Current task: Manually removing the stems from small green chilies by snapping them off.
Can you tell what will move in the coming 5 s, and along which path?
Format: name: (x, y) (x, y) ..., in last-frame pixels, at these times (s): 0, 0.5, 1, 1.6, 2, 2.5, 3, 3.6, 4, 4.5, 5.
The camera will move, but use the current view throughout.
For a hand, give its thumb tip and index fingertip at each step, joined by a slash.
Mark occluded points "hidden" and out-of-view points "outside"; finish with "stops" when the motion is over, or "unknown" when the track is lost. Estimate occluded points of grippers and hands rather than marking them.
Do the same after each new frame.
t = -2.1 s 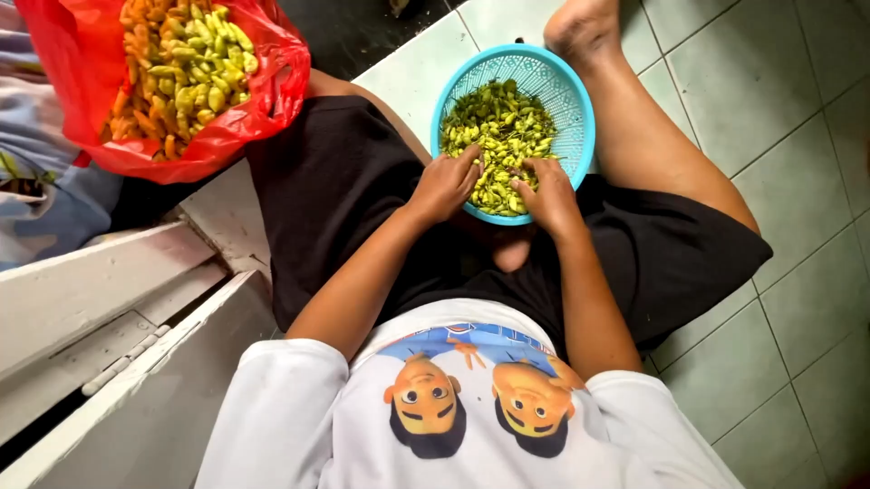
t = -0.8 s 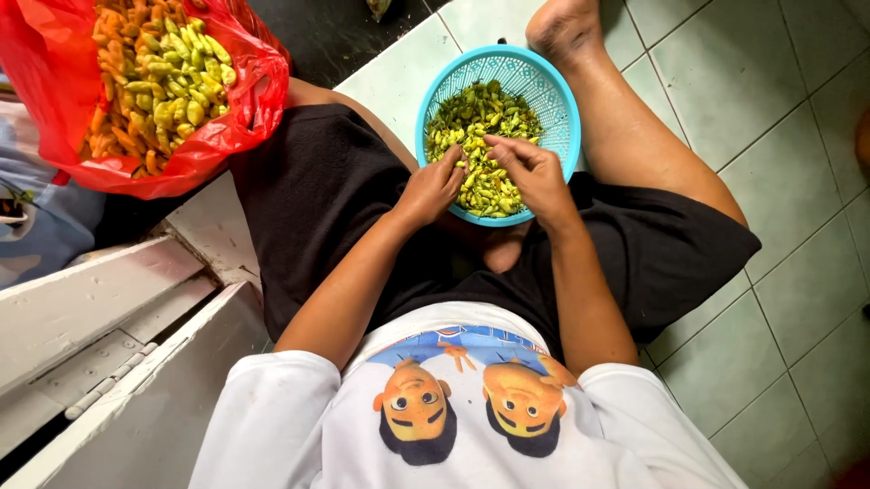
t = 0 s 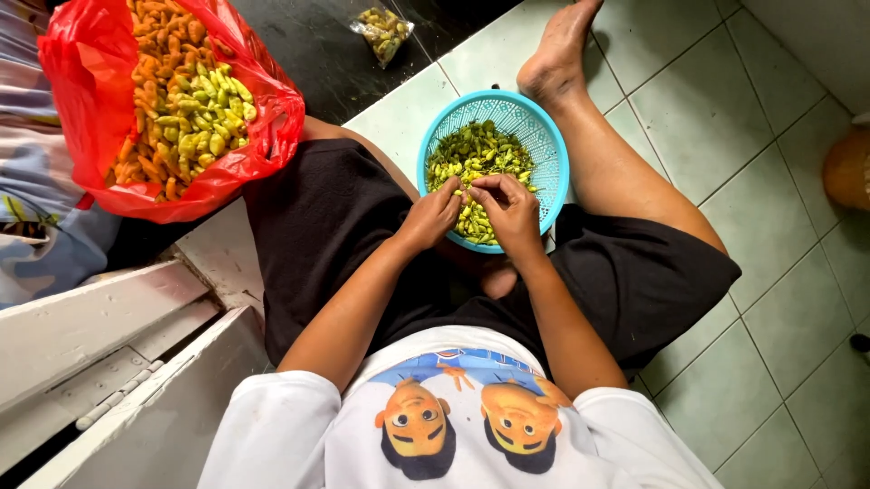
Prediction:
small green chili: (465, 187) (462, 187) (467, 187) (477, 191) (405, 164) (232, 101) hidden hidden hidden hidden hidden
small green chili: hidden hidden hidden hidden hidden hidden hidden hidden (474, 161) (460, 173) (461, 163)
left hand: (455, 197)/(463, 199) (455, 195)/(463, 197) (464, 199)/(471, 185) (471, 205)/(476, 182) (463, 209)/(469, 170) (461, 197)/(445, 163) (459, 199)/(442, 153) (463, 197)/(443, 158) (458, 178)/(447, 140) (458, 193)/(456, 160) (454, 192)/(452, 154)
right hand: (472, 191)/(475, 185) (465, 186)/(469, 183) (468, 186)/(475, 181) (488, 167)/(468, 164) (485, 159)/(466, 159) (405, 75)/(335, 54) (525, 197)/(528, 183) (470, 184)/(475, 165) (471, 172)/(471, 156) (519, 6)/outside (471, 175)/(472, 163)

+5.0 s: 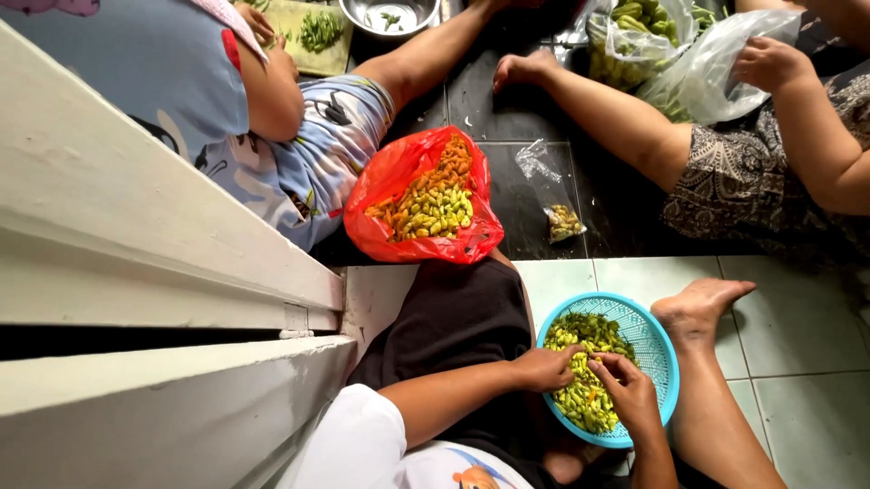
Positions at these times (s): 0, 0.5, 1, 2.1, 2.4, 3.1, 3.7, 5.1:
small green chili: (585, 355) (571, 363) (572, 369) hidden hidden hidden hidden hidden
left hand: (566, 373)/(577, 346) (566, 373)/(571, 355) (562, 375)/(566, 373) (574, 377)/(572, 371) (572, 380)/(574, 380) (572, 374)/(580, 372) (576, 370)/(584, 363) (578, 375)/(585, 361)
right hand: (591, 366)/(594, 360) (578, 372)/(580, 372) (575, 377)/(579, 380) (618, 373)/(627, 354) (584, 372)/(605, 358) (608, 374)/(605, 365) (580, 384)/(587, 370) (584, 364)/(588, 360)

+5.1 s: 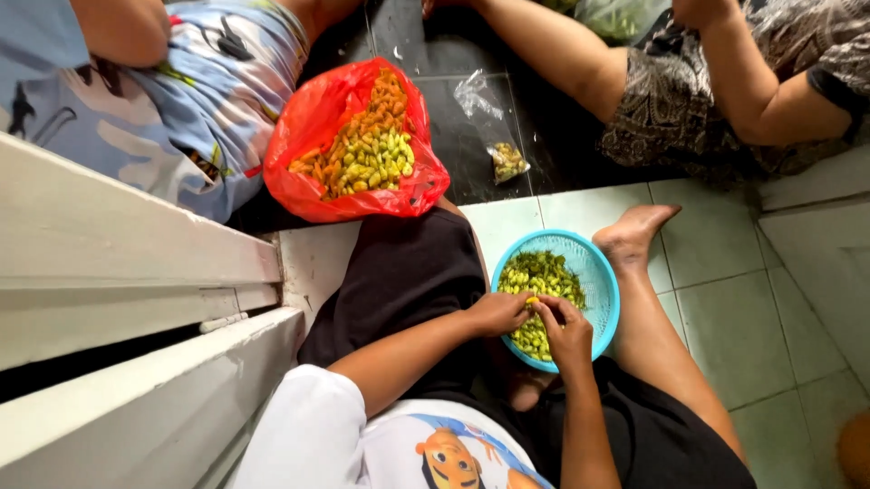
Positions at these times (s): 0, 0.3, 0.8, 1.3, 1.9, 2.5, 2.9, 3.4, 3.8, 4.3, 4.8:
yellow-green chili: (531, 300) (531, 309) (532, 331) (529, 337) (528, 323) (528, 317) (527, 320) (528, 326) (527, 325) (528, 330) (424, 191)
small green chili: hidden hidden hidden hidden (558, 294) (537, 314) (532, 316) (535, 322) (510, 290) (475, 245) (434, 191)
left hand: (527, 313)/(532, 298) (524, 319)/(527, 304) (525, 342)/(529, 338) (522, 339)/(521, 346) (522, 324)/(529, 332) (522, 324)/(531, 334) (525, 326)/(543, 314) (521, 333)/(538, 331) (521, 333)/(523, 344) (523, 341)/(523, 348) (441, 195)/(449, 194)
right hand: (534, 304)/(538, 300) (532, 314)/(542, 317) (531, 331)/(540, 332) (552, 278)/(552, 269) (556, 295)/(562, 293) (536, 311)/(543, 312) (530, 312)/(532, 312) (532, 319)/(539, 320) (522, 327)/(529, 327) (513, 289)/(522, 281) (540, 289)/(543, 290)

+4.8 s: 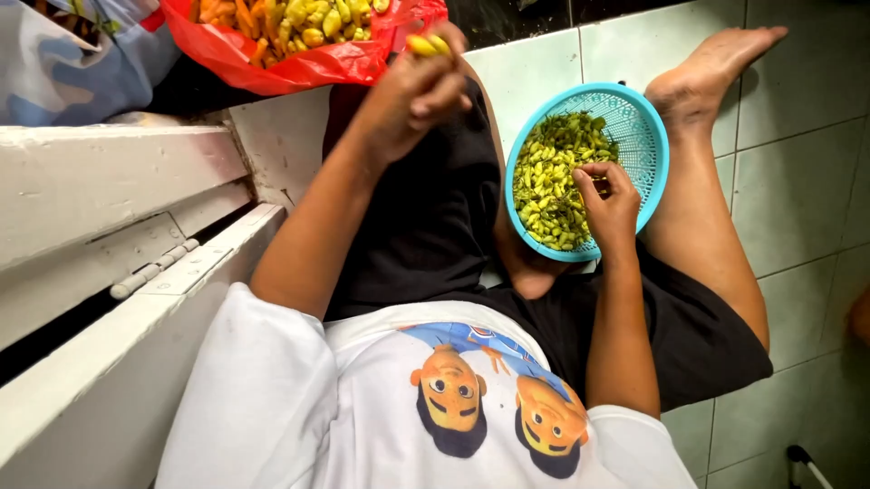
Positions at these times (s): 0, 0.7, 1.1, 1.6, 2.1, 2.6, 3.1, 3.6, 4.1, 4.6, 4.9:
small green chili: (576, 173) (595, 184) (575, 211) (565, 216) (552, 171) (400, 20) hidden hidden hidden hidden hidden
small green chili: hidden hidden hidden hidden hidden (582, 141) (600, 167) (558, 208) (552, 203) (532, 168) (531, 160)
left hand: (451, 51)/(464, 50) (494, 134)/(515, 66) (573, 216)/(573, 205) (563, 214)/(562, 219) (547, 172)/(555, 168) (405, 33)/(394, 14) (437, 57)/outside (556, 220)/(553, 203) (553, 208)/(552, 204) (531, 175)/(534, 161) (532, 164)/(538, 155)
right hand: (577, 176)/(581, 176) (605, 190)/(610, 182) (578, 214)/(584, 210) (571, 216)/(572, 215) (593, 163)/(596, 149) (583, 150)/(585, 136) (601, 177)/(608, 160) (568, 210)/(578, 202) (585, 197)/(600, 198) (557, 138)/(568, 129) (547, 155)/(555, 143)

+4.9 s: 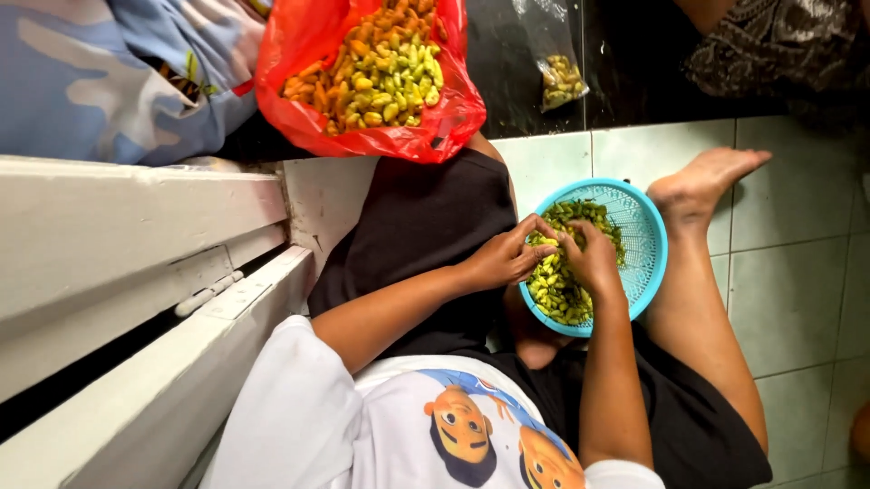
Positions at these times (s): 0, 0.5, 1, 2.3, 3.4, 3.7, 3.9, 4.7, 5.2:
small green chili: hidden hidden hidden hidden hidden hidden (612, 271) (622, 287) (612, 279)
left hand: (549, 248)/(554, 240) (551, 244)/(559, 236) (553, 239)/(558, 226) (591, 341)/(591, 317) (610, 310)/(615, 304) (596, 265)/(604, 269) (597, 261)/(608, 266) (600, 264)/(608, 286) (600, 265)/(604, 287)
right hand: (560, 238)/(569, 228) (581, 284)/(584, 266) (592, 318)/(599, 306) (612, 337)/(610, 326) (649, 308)/(651, 300) (625, 253)/(628, 244) (609, 276)/(615, 270) (631, 293)/(659, 259) (625, 288)/(623, 279)

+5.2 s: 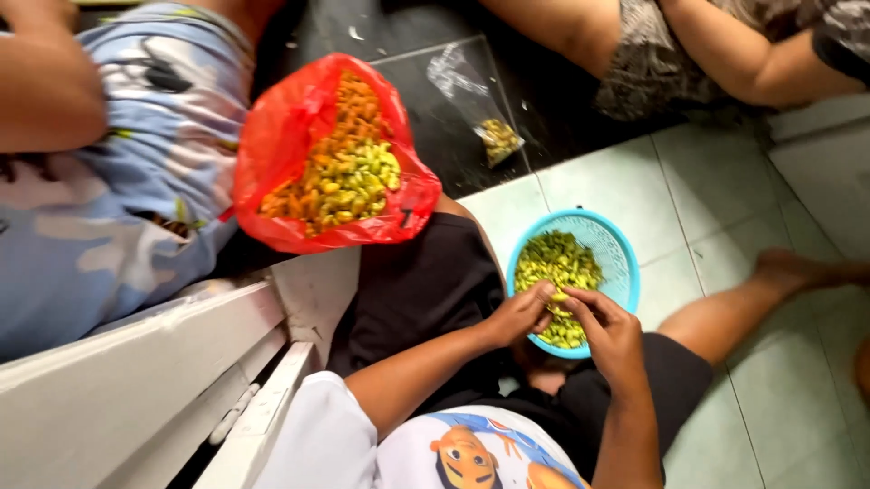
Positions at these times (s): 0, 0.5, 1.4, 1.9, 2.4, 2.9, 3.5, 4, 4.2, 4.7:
small green chili: (557, 295) (555, 299) (562, 307) (555, 302) (574, 293) (590, 286) (383, 194) hidden hidden hidden
left hand: (545, 284)/(555, 302) (559, 308)/(558, 302) (563, 311)/(557, 333) (557, 307)/(556, 323) (549, 322)/(554, 287) (541, 306)/(552, 265) (546, 314)/(536, 316) (540, 323)/(552, 315) (543, 323)/(553, 323) (546, 327)/(554, 325)
right hand: (568, 300)/(564, 293) (567, 305)/(568, 300) (573, 309)/(567, 308) (593, 284)/(592, 261) (564, 283)/(540, 283) (618, 266)/(598, 259) (483, 187)/(442, 162) (559, 262)/(571, 244) (547, 264)/(556, 253) (552, 284)/(562, 278)

